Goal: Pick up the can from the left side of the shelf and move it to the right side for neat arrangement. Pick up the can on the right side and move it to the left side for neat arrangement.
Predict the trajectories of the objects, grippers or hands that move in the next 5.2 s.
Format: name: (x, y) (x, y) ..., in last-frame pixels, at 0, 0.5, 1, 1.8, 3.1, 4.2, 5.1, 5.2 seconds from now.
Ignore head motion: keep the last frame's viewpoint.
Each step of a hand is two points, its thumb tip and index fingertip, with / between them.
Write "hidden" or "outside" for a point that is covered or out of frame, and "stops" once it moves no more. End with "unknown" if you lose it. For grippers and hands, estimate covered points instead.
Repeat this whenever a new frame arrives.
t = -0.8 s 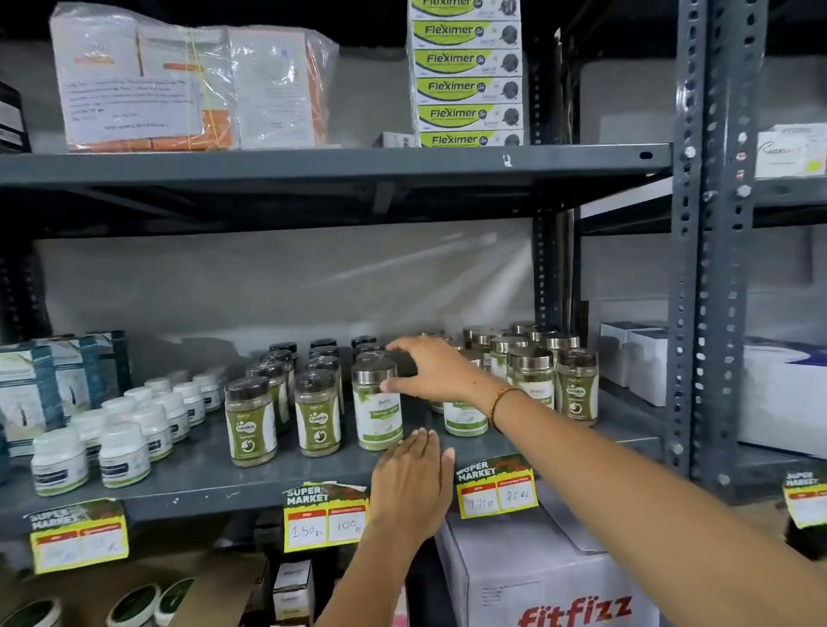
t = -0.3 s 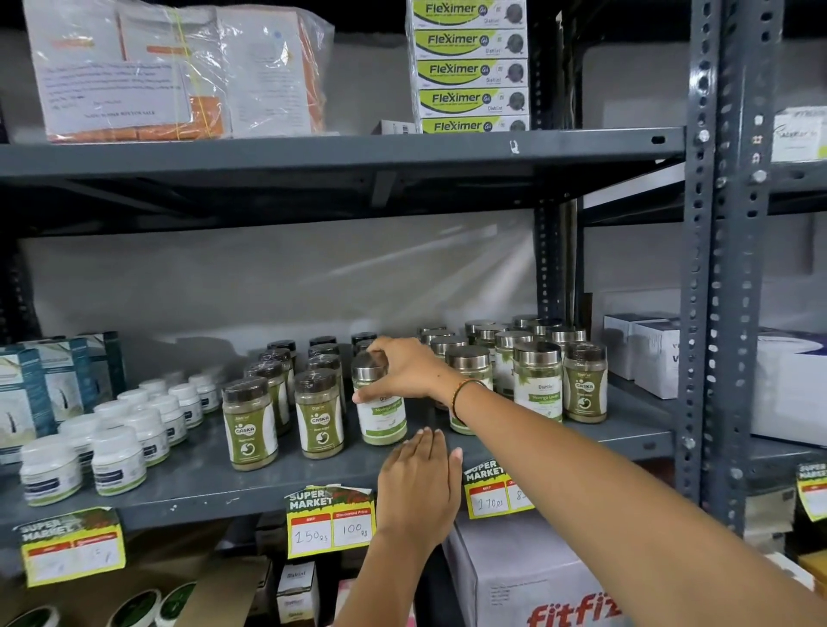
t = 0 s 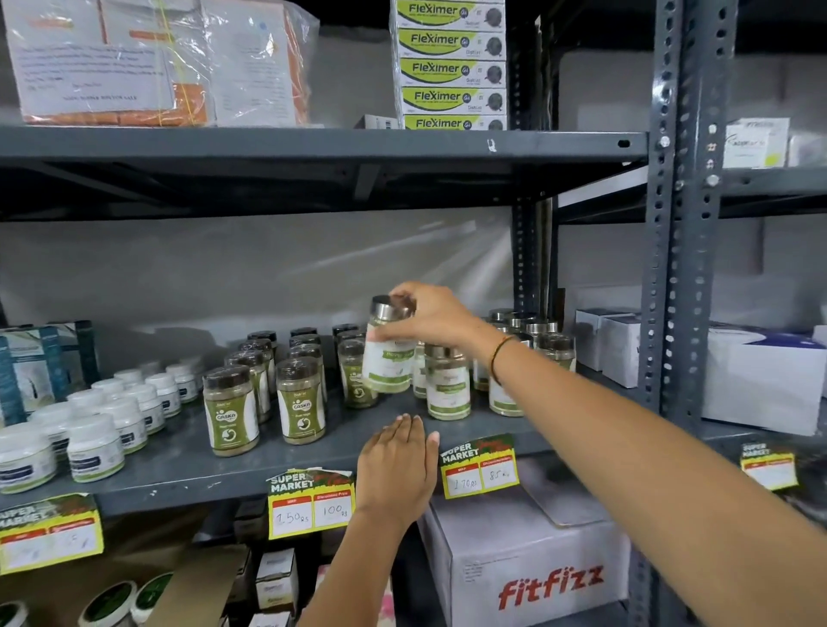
silver-lidded jar with white and green label: (389, 345) (577, 340) (601, 369) stops
dark-lidded jar with olive green label: (557, 357) (557, 357) (557, 357) (557, 357) (504, 268) (380, 386) stops
left hand: (434, 434)/(415, 423) (432, 443)/(412, 446) (432, 442)/(409, 442) (433, 434)/(412, 435) (403, 441)/(377, 445) (387, 447)/(373, 440) stops
right hand: (366, 334)/(386, 299) (546, 328)/(582, 313) (572, 360)/(614, 337) (559, 359)/(588, 328) (494, 277)/(493, 235) (367, 381)/(360, 345) (551, 330)/(563, 316) (564, 336)/(582, 324)

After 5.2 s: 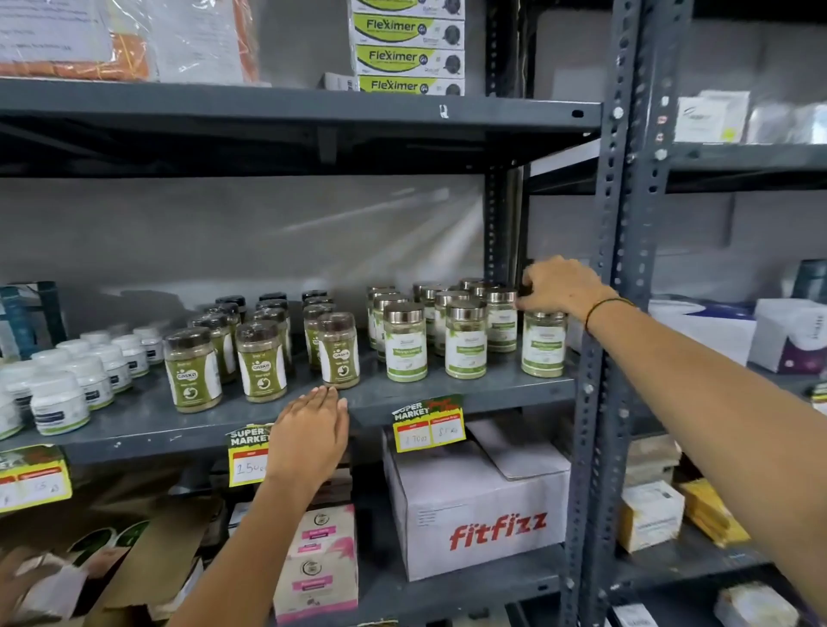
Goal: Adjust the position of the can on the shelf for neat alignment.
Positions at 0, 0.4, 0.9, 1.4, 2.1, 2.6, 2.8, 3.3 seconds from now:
silver-lidded jar with white and green label: (544, 339) (542, 339) (524, 339) stops
left hand: (341, 405)/(328, 398) (341, 408)/(328, 409) (341, 407)/(326, 407) (341, 408)/(327, 407) (342, 406)/(327, 407) (341, 403)/(327, 404) (338, 401)/(328, 394) (314, 410)/(303, 407)
right hand: (513, 305)/(534, 293) (524, 315)/(545, 306) (507, 319)/(516, 300) (503, 319)/(515, 303) (452, 322)/(472, 311) (441, 312)/(468, 294) (399, 289)/(417, 259) (320, 340)/(324, 307)

